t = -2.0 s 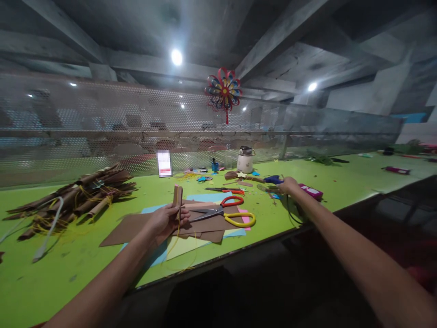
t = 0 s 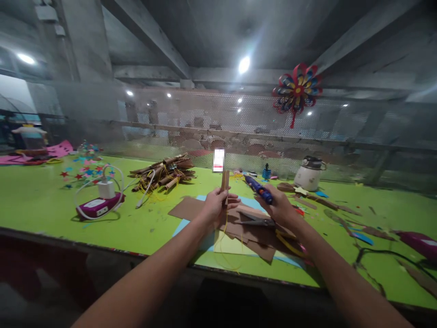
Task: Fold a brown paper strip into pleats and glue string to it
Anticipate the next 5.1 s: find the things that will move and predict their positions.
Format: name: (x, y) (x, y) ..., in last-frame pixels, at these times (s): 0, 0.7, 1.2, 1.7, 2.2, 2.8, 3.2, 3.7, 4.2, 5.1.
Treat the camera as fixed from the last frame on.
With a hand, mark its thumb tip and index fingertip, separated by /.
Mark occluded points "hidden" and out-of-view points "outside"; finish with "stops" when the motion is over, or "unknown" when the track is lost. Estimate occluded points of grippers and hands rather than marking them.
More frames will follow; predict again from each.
blue hot glue gun: (259, 190) (268, 185) (280, 182) (261, 193) (259, 198) (261, 195) (262, 193) (265, 191) stops
folded brown paper strip with yellow string: (225, 188) (223, 188) (235, 183) (229, 194) stops
left hand: (229, 191)/(231, 187) (229, 190)/(231, 187) (238, 189)/(240, 187) (234, 201)/(235, 201) (232, 200)/(235, 202) (232, 201)/(235, 199) (233, 203)/(235, 200) stops
right hand: (258, 199)/(259, 198) (259, 192)/(260, 195) (271, 181)/(268, 189) (262, 195)/(262, 212) (259, 200)/(261, 216) (259, 198)/(261, 213) (260, 196)/(263, 212) (263, 193)/(264, 206) (264, 192)/(265, 204) (265, 190)/(263, 203)

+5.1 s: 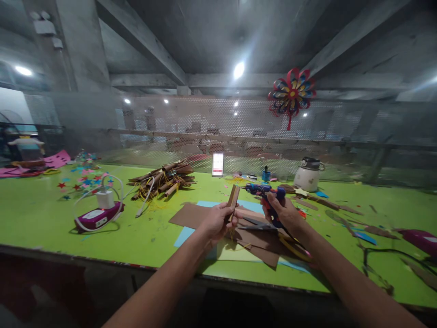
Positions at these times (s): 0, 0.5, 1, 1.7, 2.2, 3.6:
blue hot glue gun: (267, 193) (266, 195) (262, 201) (259, 202) (266, 195) (270, 192)
right hand: (267, 194)/(265, 207) (266, 196)/(265, 208) (262, 200)/(263, 215) (261, 201)/(262, 218) (268, 192)/(267, 211) (273, 190)/(268, 205)

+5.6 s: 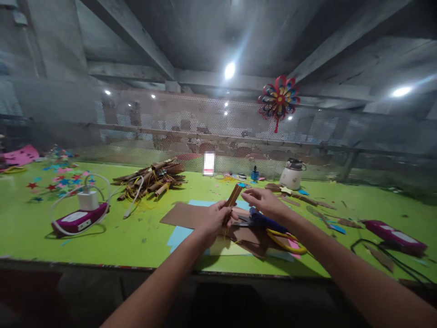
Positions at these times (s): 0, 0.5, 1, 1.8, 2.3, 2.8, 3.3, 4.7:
folded brown paper strip with yellow string: (232, 199) (234, 202) (232, 209) (234, 208) (231, 212) (232, 210) (231, 214) (209, 196)
left hand: (235, 210)/(237, 208) (234, 212)/(236, 209) (236, 203)/(239, 212) (237, 208)/(235, 214) (235, 210)/(235, 214) (235, 211)/(237, 214) (233, 209)/(237, 213) (207, 191)/(206, 194)
right hand: (243, 197)/(242, 198) (232, 193)/(236, 192) (234, 197)/(237, 195) (237, 194)/(237, 193) (232, 201)/(234, 189) (236, 197)/(235, 188) (232, 204)/(232, 189) (221, 226)/(224, 234)

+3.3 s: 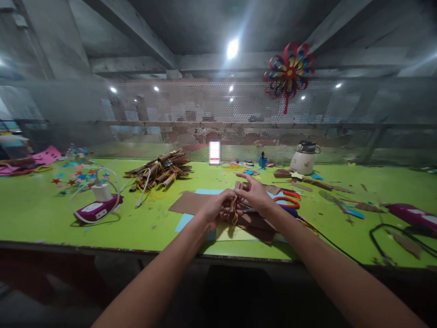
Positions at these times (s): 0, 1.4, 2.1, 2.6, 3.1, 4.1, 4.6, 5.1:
folded brown paper strip with yellow string: (234, 200) (211, 184) (211, 186) (217, 191) (217, 192) (223, 202) (215, 200) (223, 190)
flat brown paper sheet: (192, 204) (188, 203) (193, 191) (199, 181) (208, 185) (216, 186) (188, 189) (185, 204)
left hand: (236, 195)/(241, 200) (208, 179)/(208, 182) (209, 182)/(210, 186) (216, 185)/(220, 191) (216, 184)/(221, 191) (230, 192)/(233, 197) (216, 192)/(219, 195) (224, 191)/(230, 192)
right hand: (235, 191)/(235, 176) (224, 213)/(227, 220) (233, 217)/(233, 225) (242, 213)/(240, 220) (240, 213)/(242, 220) (225, 184)/(220, 189) (203, 184)/(188, 195) (240, 181)/(237, 183)

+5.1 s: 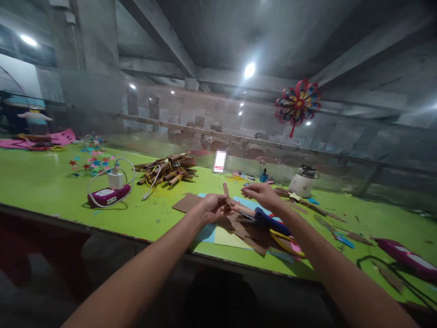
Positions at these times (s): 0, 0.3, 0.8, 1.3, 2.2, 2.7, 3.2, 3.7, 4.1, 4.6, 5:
blue hot glue gun: (269, 221) (269, 221) (269, 221) (263, 214) (253, 200) (254, 201) (255, 204) (256, 202) (256, 205) stops
folded brown paper strip with yellow string: (227, 197) (231, 197) (230, 199) (228, 200) (231, 200) (231, 201) stops
left hand: (227, 198)/(233, 200) (231, 196)/(239, 202) (228, 200)/(236, 205) (227, 200)/(234, 205) (229, 201)/(235, 207) (230, 202)/(235, 208) (230, 203)/(234, 207) (231, 203)/(234, 208) stops
right hand: (245, 191)/(241, 193) (245, 202)/(240, 203) (277, 196)/(287, 212) unknown

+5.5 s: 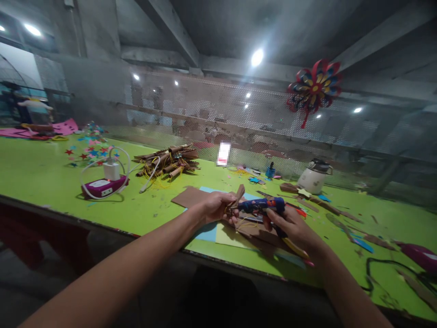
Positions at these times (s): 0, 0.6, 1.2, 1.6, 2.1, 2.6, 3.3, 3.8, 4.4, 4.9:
blue hot glue gun: (264, 206) (263, 209) (263, 208) (282, 193) (267, 215) (279, 224) stops
folded brown paper strip with yellow string: (237, 199) (237, 199) (236, 198) (234, 196) (230, 187) (229, 185) (229, 188) stops
left hand: (236, 200)/(242, 204) (237, 200)/(244, 204) (237, 199)/(242, 203) (235, 197)/(235, 200) (234, 189)/(232, 192) (234, 188)/(231, 189) (233, 189)/(231, 192) (231, 187)/(231, 192) (234, 189)/(233, 193) (229, 187)/(230, 191)
right hand: (267, 211)/(269, 228) (264, 214)/(267, 231) (265, 213)/(267, 229) (277, 200)/(273, 206) (261, 207)/(256, 201) (228, 193)/(233, 200) (233, 198)/(237, 202) (233, 200)/(236, 205) (234, 198)/(234, 204) (233, 203)/(230, 201)

